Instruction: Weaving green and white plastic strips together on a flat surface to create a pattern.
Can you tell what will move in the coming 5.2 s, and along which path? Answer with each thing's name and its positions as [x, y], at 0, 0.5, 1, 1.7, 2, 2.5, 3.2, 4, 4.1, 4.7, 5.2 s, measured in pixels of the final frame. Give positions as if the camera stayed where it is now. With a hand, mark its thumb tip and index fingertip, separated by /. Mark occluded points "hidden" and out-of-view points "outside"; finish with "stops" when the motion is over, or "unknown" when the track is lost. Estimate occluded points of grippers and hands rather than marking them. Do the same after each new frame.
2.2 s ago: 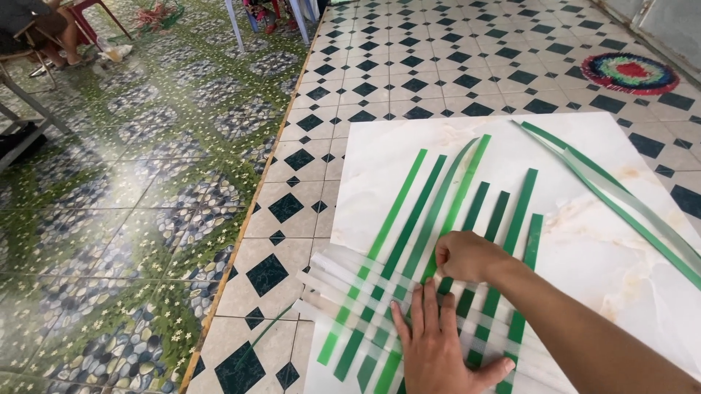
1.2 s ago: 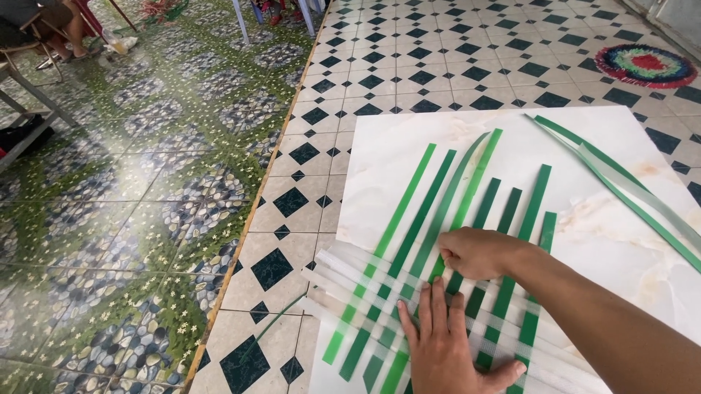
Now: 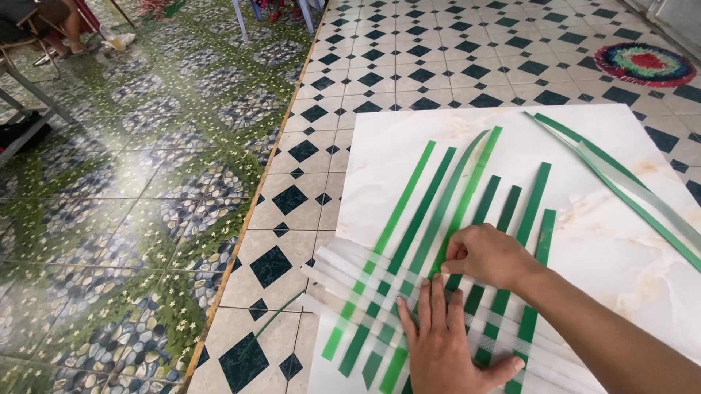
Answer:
left hand: [523, 355]/[458, 294] [523, 357]/[457, 289] [522, 357]/[457, 294] [522, 357]/[457, 295] [521, 357]/[458, 295] [522, 357]/[457, 294] [522, 357]/[457, 293] [523, 357]/[457, 292] [523, 357]/[458, 291] [512, 365]/[449, 287] [519, 363]/[456, 288]
right hand: [442, 267]/[449, 268] [450, 266]/[450, 271] [444, 270]/[449, 267] [445, 267]/[449, 269] [442, 262]/[446, 263] [439, 264]/[451, 260] [427, 248]/[442, 253] [429, 260]/[445, 256] [429, 258]/[441, 254] [415, 256]/[417, 259] [415, 258]/[415, 262]

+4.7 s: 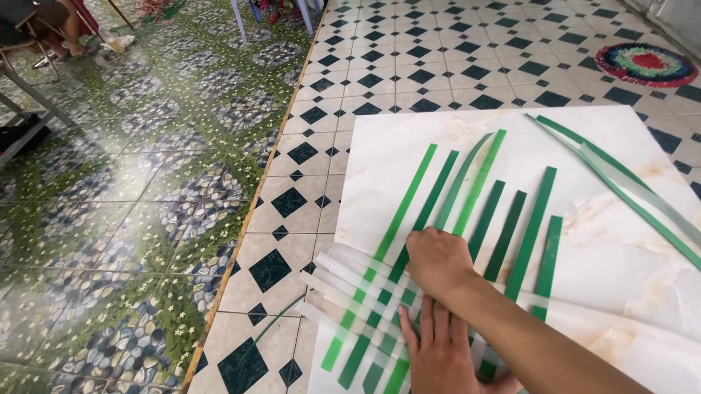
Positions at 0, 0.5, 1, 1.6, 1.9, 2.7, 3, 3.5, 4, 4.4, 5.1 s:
left hand: [519, 375]/[453, 293] [527, 374]/[460, 295] [529, 373]/[460, 299] [528, 375]/[461, 297] [529, 375]/[462, 296] [529, 372]/[462, 298] [527, 374]/[461, 298] [523, 376]/[461, 297] [533, 381]/[463, 301] [531, 379]/[461, 300] [530, 375]/[463, 300]
right hand: [418, 262]/[420, 265] [418, 263]/[418, 267] [416, 258]/[420, 264] [406, 270]/[426, 261] [405, 262]/[446, 250] [412, 257]/[443, 255] [411, 261]/[417, 258] [424, 257]/[421, 260] [415, 262]/[421, 261] [416, 256]/[423, 259] [416, 243]/[423, 247]

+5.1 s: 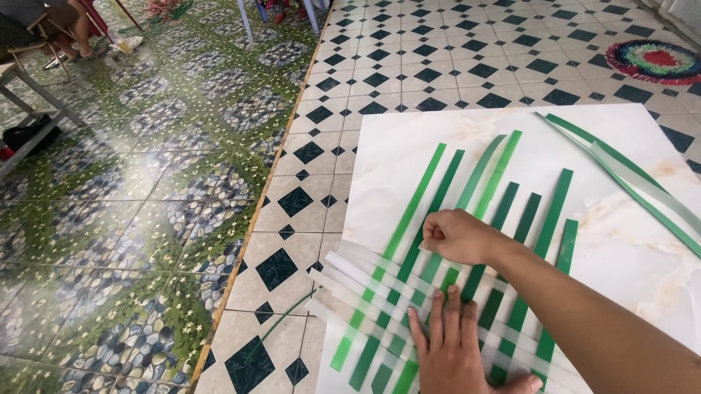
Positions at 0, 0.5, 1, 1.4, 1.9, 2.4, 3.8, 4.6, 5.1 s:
translucent white plastic strip: hidden hidden hidden [549, 300] [546, 293] [514, 275] [507, 275] [522, 298] [512, 309]
left hand: [540, 378]/[472, 301] [539, 380]/[470, 301] [501, 339]/[471, 305] [522, 356]/[471, 305] [529, 355]/[472, 307] [473, 324]/[467, 302] [542, 375]/[472, 305] stops
right hand: [424, 243]/[431, 248] [410, 237]/[415, 244] [414, 245]/[417, 241] [404, 241]/[411, 239] [399, 241]/[420, 241] [375, 235]/[396, 198] [588, 261]/[577, 249] [585, 332]/[579, 336] [576, 344]/[574, 349]

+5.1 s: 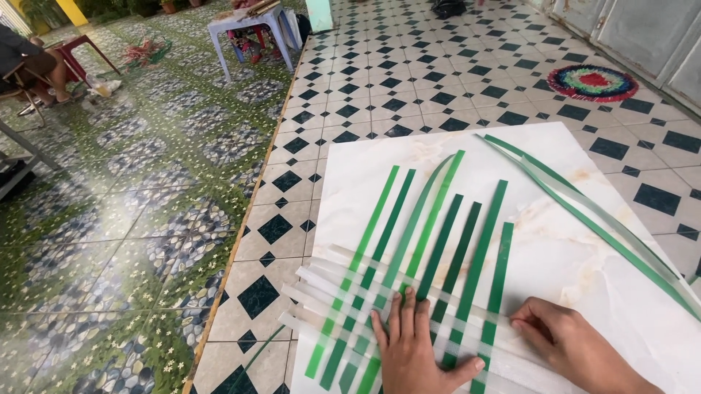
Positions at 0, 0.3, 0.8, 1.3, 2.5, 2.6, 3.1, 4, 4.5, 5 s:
woven lattice of green and white plastic strips: [407, 303] [407, 303] [407, 303] [407, 303] [407, 303] [407, 303] [414, 304] [419, 298] stops
translucent white plastic strip: [458, 303] [455, 307] [455, 307] [455, 306] [455, 305] [456, 304] [456, 304] [458, 285] [461, 279] [459, 285]
left hand: [483, 357]/[426, 303] [484, 358]/[426, 304] [484, 358]/[427, 305] [484, 357]/[427, 304] [484, 358]/[429, 298] [484, 358]/[430, 300] [496, 355]/[430, 291] [449, 314]/[415, 272] [454, 304]/[415, 267] [450, 300]/[410, 277]
right hand: [513, 328]/[513, 333] [505, 331]/[508, 337] [507, 327]/[510, 332] [498, 323]/[504, 329] [519, 326]/[508, 323] [534, 315]/[520, 309] [491, 358]/[500, 308] [444, 353]/[476, 286] [447, 347]/[485, 280] [448, 346]/[487, 285]

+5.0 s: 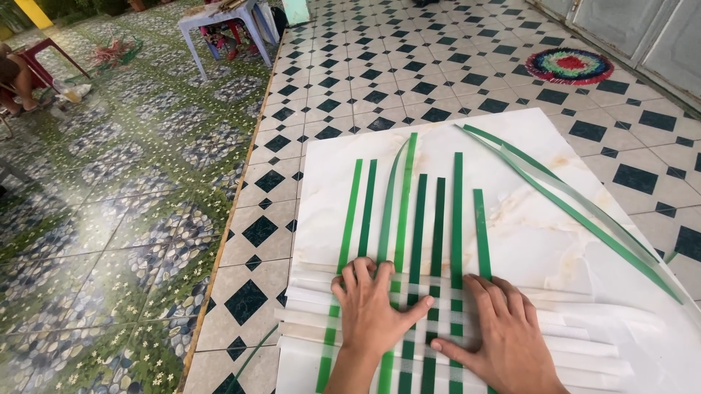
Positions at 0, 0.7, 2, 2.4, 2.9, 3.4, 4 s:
left hand: [431, 298]/[391, 276] [426, 294]/[384, 264] [424, 304]/[409, 279] [419, 300]/[408, 280] [406, 301]/[409, 280] [409, 299]/[409, 273] [411, 295]/[409, 271]
right hand: [432, 345]/[467, 279] [447, 340]/[473, 279] [440, 378]/[462, 282] [472, 336]/[473, 282] [436, 377]/[460, 294] [436, 371]/[459, 289] [434, 371]/[457, 295]

